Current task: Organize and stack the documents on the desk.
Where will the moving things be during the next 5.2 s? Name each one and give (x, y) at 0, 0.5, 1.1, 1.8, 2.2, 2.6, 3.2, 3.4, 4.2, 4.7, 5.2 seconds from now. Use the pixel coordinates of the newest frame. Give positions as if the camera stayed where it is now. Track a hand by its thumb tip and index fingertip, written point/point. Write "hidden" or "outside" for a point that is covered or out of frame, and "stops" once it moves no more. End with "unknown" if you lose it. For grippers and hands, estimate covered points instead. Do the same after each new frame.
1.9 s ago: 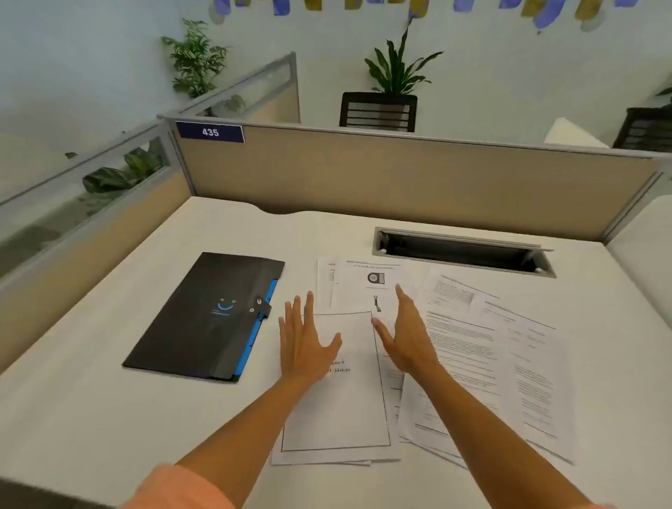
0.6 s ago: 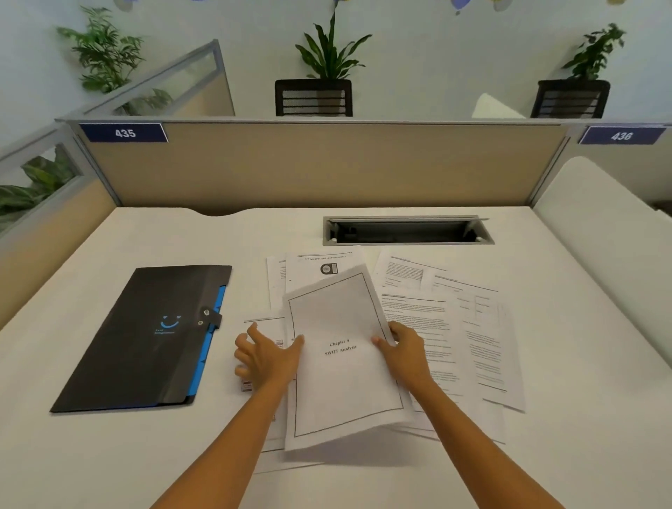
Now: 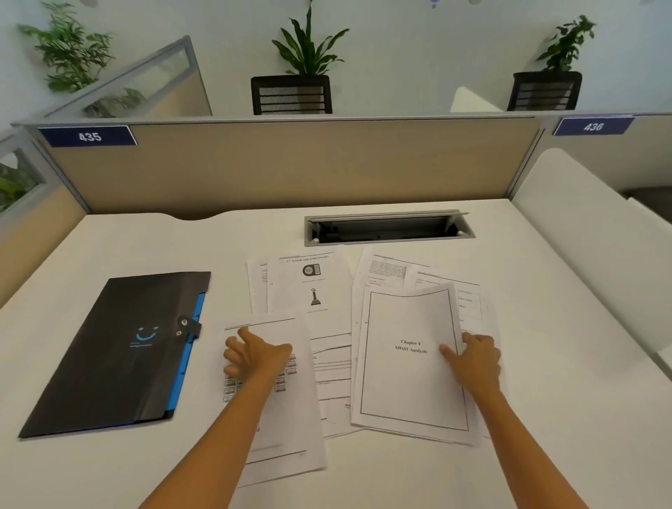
Chapter 4 title page bundle: (413, 359) (409, 360) (416, 356) (421, 351) (421, 348) (421, 348) (397, 341) (368, 346) (329, 347) (332, 311) (326, 305)
sheet with block chart: (271, 397) (265, 396) (260, 394) (299, 317) (305, 306) (309, 309) (302, 350) (288, 359) hidden hidden hidden
sheet with device pictures: (312, 304) (312, 304) (312, 304) (312, 304) (300, 251) (292, 212) (284, 252) hidden hidden hidden hidden
left hand: (290, 351)/(246, 333) (272, 359)/(210, 339) (241, 358)/(225, 350) (272, 282)/(272, 282) (289, 287)/(262, 277) (295, 294)/(278, 288) (294, 324)/(291, 320) (294, 326)/(291, 327) (314, 321)/(308, 315) (312, 288)/(304, 275) (299, 270)/(295, 259)
right hand: (440, 347)/(462, 340) (429, 357)/(450, 352) (446, 349)/(452, 344) (453, 347)/(459, 339) (452, 347)/(456, 341) (452, 346)/(456, 341) (426, 339)/(449, 326) (395, 337)/(412, 324) (353, 336)/(369, 323) (357, 295)/(366, 286) (356, 284)/(367, 263)

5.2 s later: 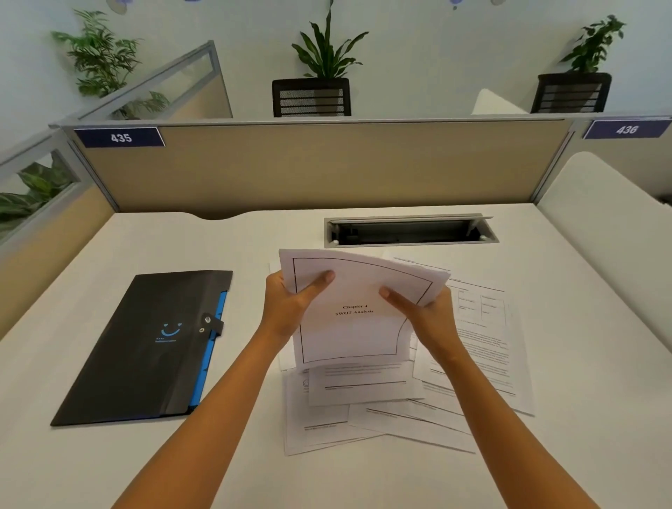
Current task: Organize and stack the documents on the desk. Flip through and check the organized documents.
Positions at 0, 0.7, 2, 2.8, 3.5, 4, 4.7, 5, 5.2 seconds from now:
Chapter 4 title page bundle: (355, 307) (351, 313) (334, 313) (312, 318) (304, 333) (323, 361) hidden hidden hidden
sheet with table and text: (479, 338) (479, 338) (479, 338) (437, 313) (415, 303) (452, 280) (332, 352) (315, 356) (306, 352)
sheet with dense paragraphs: (402, 259) (402, 259) (402, 259) (402, 259) (354, 287) hidden hidden hidden hidden
left hand: (326, 271)/(322, 260) (325, 287)/(315, 269) (314, 300)/(299, 292) (288, 307)/(266, 305) (280, 323)/(263, 318) (302, 344)/(293, 338) (291, 326)/(291, 338) (301, 349)/(293, 338) (289, 343)/(282, 333)
right hand: (383, 287)/(395, 266) (370, 316)/(378, 295) (474, 345)/(520, 343) (451, 327)/(481, 325) (441, 321)/(471, 317) (492, 314)/(497, 313) (382, 352)/(381, 348) (362, 356)/(363, 350) (362, 333)/(366, 333)

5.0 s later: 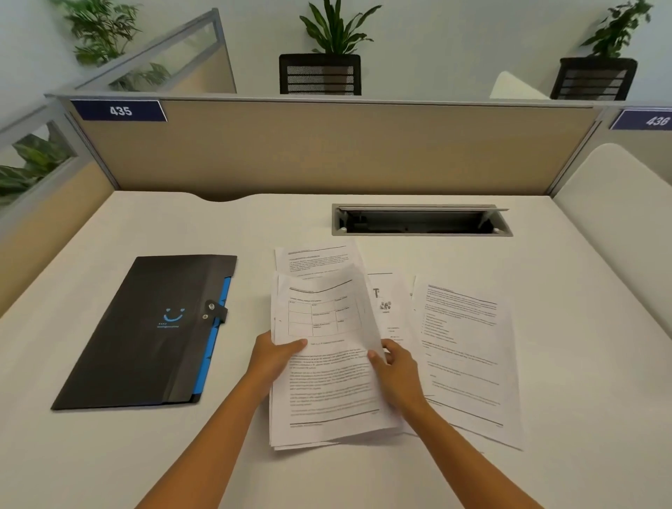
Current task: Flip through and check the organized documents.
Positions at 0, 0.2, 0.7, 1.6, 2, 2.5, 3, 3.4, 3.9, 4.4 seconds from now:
sheet with table and text: (329, 355) (321, 352) (287, 345) (285, 344) (286, 351) (297, 356) hidden hidden hidden hidden
sheet with heading and bullet lines: (317, 259) (317, 259) (317, 259) (363, 320) (372, 331) (423, 280) (324, 359) (305, 370) (306, 341) (338, 306)
left hand: (308, 341)/(300, 329) (296, 334)/(289, 323) (262, 333)/(253, 319) (261, 335)/(251, 323) (261, 341)/(252, 328) (271, 342)/(264, 330) (264, 330)/(263, 335) (282, 344)/(270, 333) (291, 325)/(290, 302) (311, 289)/(290, 267)
right hand: (370, 349)/(371, 343) (371, 326)/(374, 326) (345, 294)/(378, 279) (400, 325)/(413, 324) (403, 323)/(410, 318) (455, 290)/(455, 286) (359, 341)/(362, 334) (336, 354)/(346, 340) (344, 330)/(341, 313) (366, 294)/(375, 268)

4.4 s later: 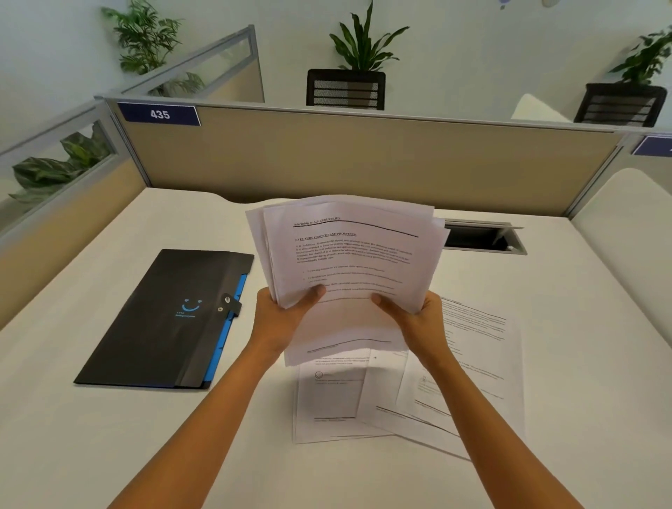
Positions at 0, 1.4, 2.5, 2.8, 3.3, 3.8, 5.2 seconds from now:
sheet with heading and bullet lines: (349, 278) (355, 304) (364, 306) (357, 314) (336, 297) (308, 291) (302, 299)
sheet with text and short list: (472, 367) (472, 367) (472, 367) (472, 367) (465, 367) (465, 366) (434, 372)
printed text sheet: (384, 390) (384, 390) (384, 390) (384, 390) (384, 390) (384, 390) (502, 339)
left hand: (323, 286)/(305, 264) (328, 278)/(319, 259) (340, 319)/(323, 302) (335, 311)/(325, 305) (316, 299)/(300, 295) (289, 296)/(272, 292) (284, 304)/(273, 297)
right hand: (375, 295)/(385, 271) (374, 301)/(391, 274) (380, 322)/(389, 303) (404, 329)/(407, 319) (465, 373)/(524, 371) (513, 363)/(523, 363) (470, 359)/(482, 355)

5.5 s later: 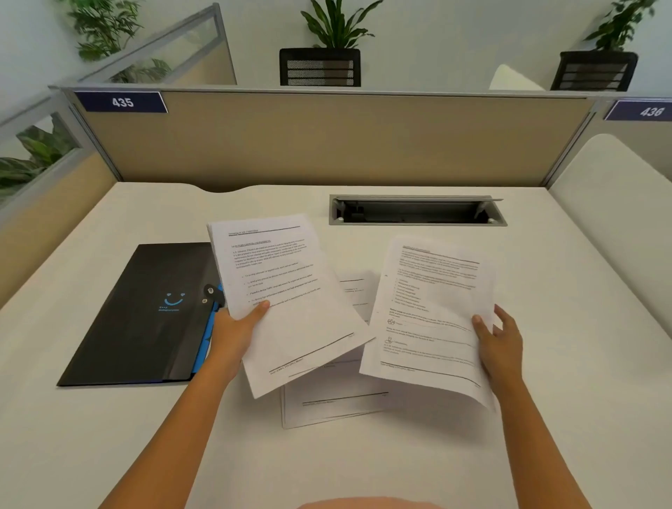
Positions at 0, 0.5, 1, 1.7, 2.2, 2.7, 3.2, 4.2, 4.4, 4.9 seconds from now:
sheet with heading and bullet lines: (286, 299) (311, 319) (301, 331) hidden hidden hidden hidden hidden hidden hidden
sheet with text and short list: (433, 317) (450, 289) (373, 320) (353, 287) (347, 295) (346, 294) (340, 282) (267, 243) (264, 241) (259, 249)
sheets with small icons: (338, 378) (338, 378) (338, 378) (338, 378) (338, 378) (338, 378) (338, 378) (322, 348) (324, 350) (340, 337)
left hand: (266, 302)/(256, 295) (287, 317)/(283, 309) (312, 308)/(314, 307) (328, 294)/(322, 285) (325, 282)/(314, 259) (325, 291)/(312, 259) (321, 289)/(308, 264) (254, 262)/(235, 256) (252, 261)/(232, 256) (249, 264)/(231, 259)
right hand: (475, 316)/(491, 306) (482, 308)/(471, 312) (413, 308)/(403, 310) (374, 296)/(381, 283) (371, 291)/(381, 264) (367, 298)/(379, 267) (365, 285)/(372, 262) (338, 355)/(383, 330) (337, 354)/(375, 341) (383, 325)/(382, 328)

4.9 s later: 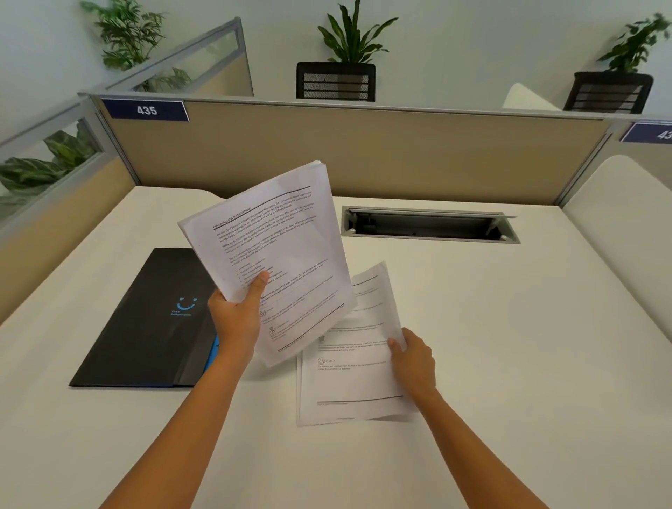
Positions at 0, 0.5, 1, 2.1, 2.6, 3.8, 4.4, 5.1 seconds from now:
sheet with text and short list: (278, 260) (269, 288) (313, 341) hidden hidden hidden hidden hidden
sheets with small icons: (355, 352) (426, 293) (425, 292) (340, 353) (357, 332) (375, 289) stops
left hand: (265, 273)/(248, 268) (251, 286)/(236, 281) (290, 323)/(285, 313) (321, 333)/(312, 327) (339, 314)/(330, 307) (327, 239)/(327, 244) (333, 255)/(337, 250) (348, 284)/(337, 258)
right hand: (394, 339)/(393, 343) (461, 315)/(459, 312) (455, 316)/(450, 310) (363, 355)/(387, 322) (375, 326)/(380, 318) (397, 268)/(402, 251) (387, 288)/(397, 263) (383, 294)/(395, 268)

